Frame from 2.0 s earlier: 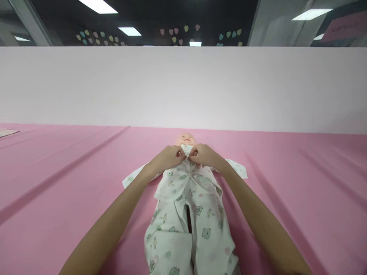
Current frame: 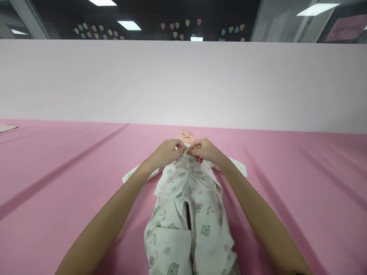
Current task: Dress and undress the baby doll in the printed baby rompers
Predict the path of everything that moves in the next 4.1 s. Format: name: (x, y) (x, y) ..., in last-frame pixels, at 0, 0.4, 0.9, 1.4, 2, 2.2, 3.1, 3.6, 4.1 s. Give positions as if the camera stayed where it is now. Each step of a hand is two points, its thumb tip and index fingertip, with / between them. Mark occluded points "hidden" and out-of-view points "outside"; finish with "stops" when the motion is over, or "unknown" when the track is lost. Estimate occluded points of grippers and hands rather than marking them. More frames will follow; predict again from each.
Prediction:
printed baby pants: (190, 223) (190, 223) (190, 223) (190, 223) (190, 223) (190, 223) (190, 223) (190, 228) outside
printed long-sleeved baby top: (185, 171) (185, 171) (186, 171) (186, 175) (186, 175) (186, 173) (172, 171) (160, 165) (160, 165)
left hand: (186, 149)/(184, 154) (187, 149)/(184, 155) (188, 152)/(186, 157) (186, 169)/(182, 175) (183, 168)/(179, 171) (189, 161)/(189, 168) (176, 156)/(165, 160) (182, 190)/(185, 180) (183, 199)/(187, 188)
right hand: (188, 154)/(190, 155) (191, 155)/(193, 156) (193, 157)/(194, 161) (194, 174)/(192, 175) (194, 171)/(195, 172) (194, 167)/(200, 170) (204, 157)/(206, 155) (194, 174)/(196, 172) (190, 193)/(194, 185)

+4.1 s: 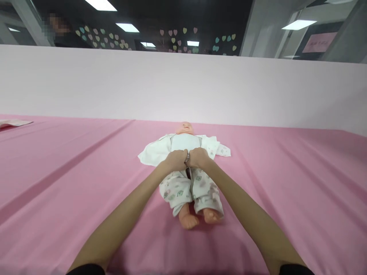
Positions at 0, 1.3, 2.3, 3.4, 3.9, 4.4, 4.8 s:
printed baby pants: (190, 186) (193, 237) outside outside outside hidden hidden
left hand: (184, 164)/(186, 159) (192, 204)/(188, 195) (179, 243)/(186, 231) outside outside outside outside
right hand: (188, 162)/(191, 158) (201, 195)/(202, 186) (214, 237)/(213, 227) outside outside outside unknown

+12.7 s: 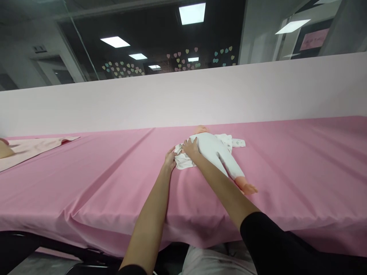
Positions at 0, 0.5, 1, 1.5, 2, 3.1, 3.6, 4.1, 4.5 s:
baby doll with white body: (211, 147) (211, 147) (211, 148) (211, 150) (211, 147) hidden (171, 145) (174, 145) (186, 142)
printed long-sleeved baby top: (183, 157) (183, 157) (187, 157) (187, 157) (190, 155) (214, 150) (217, 151) (237, 163) (237, 163)
left hand: (179, 155)/(176, 146) (177, 151)/(172, 144) (171, 152)/(166, 143) (178, 150)/(174, 147) (208, 148)/(208, 150) unknown
right hand: (186, 149)/(182, 146) (189, 144)/(183, 140) (186, 139)/(186, 135) (190, 144)/(187, 140) (224, 148)/(221, 146) (234, 150)/(232, 150) (247, 153)/(243, 151) (276, 184)/(275, 189) (234, 151)/(233, 145)

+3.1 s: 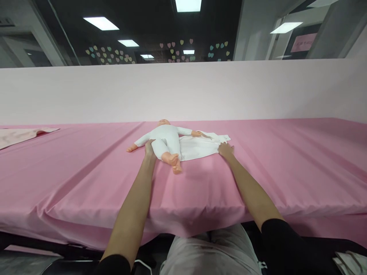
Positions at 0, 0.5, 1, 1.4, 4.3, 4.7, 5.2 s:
baby doll with white body: hidden (155, 139) (157, 139) (163, 135) stops
printed long-sleeved baby top: (202, 146) (204, 147) (221, 158) (221, 158) outside hidden (273, 194)
right hand: (221, 146)/(220, 147) (233, 149)/(231, 147) (256, 178)/(255, 182) (221, 147)/(220, 141) (329, 228)/outside (243, 147)/(252, 154) (238, 135)/(233, 139)

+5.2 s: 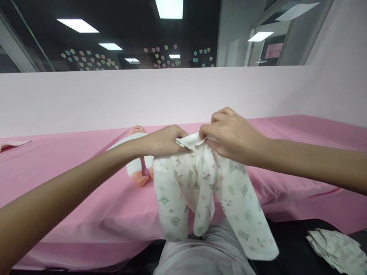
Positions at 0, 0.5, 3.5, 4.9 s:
printed long-sleeved baby top: (204, 183) (218, 177) (246, 210) (239, 215)
left hand: (189, 150)/(183, 153) (187, 100)/(221, 123) unknown
right hand: (207, 138)/(204, 141) (195, 141)/(191, 121) (241, 151)/(238, 144) (251, 262)/(228, 242)

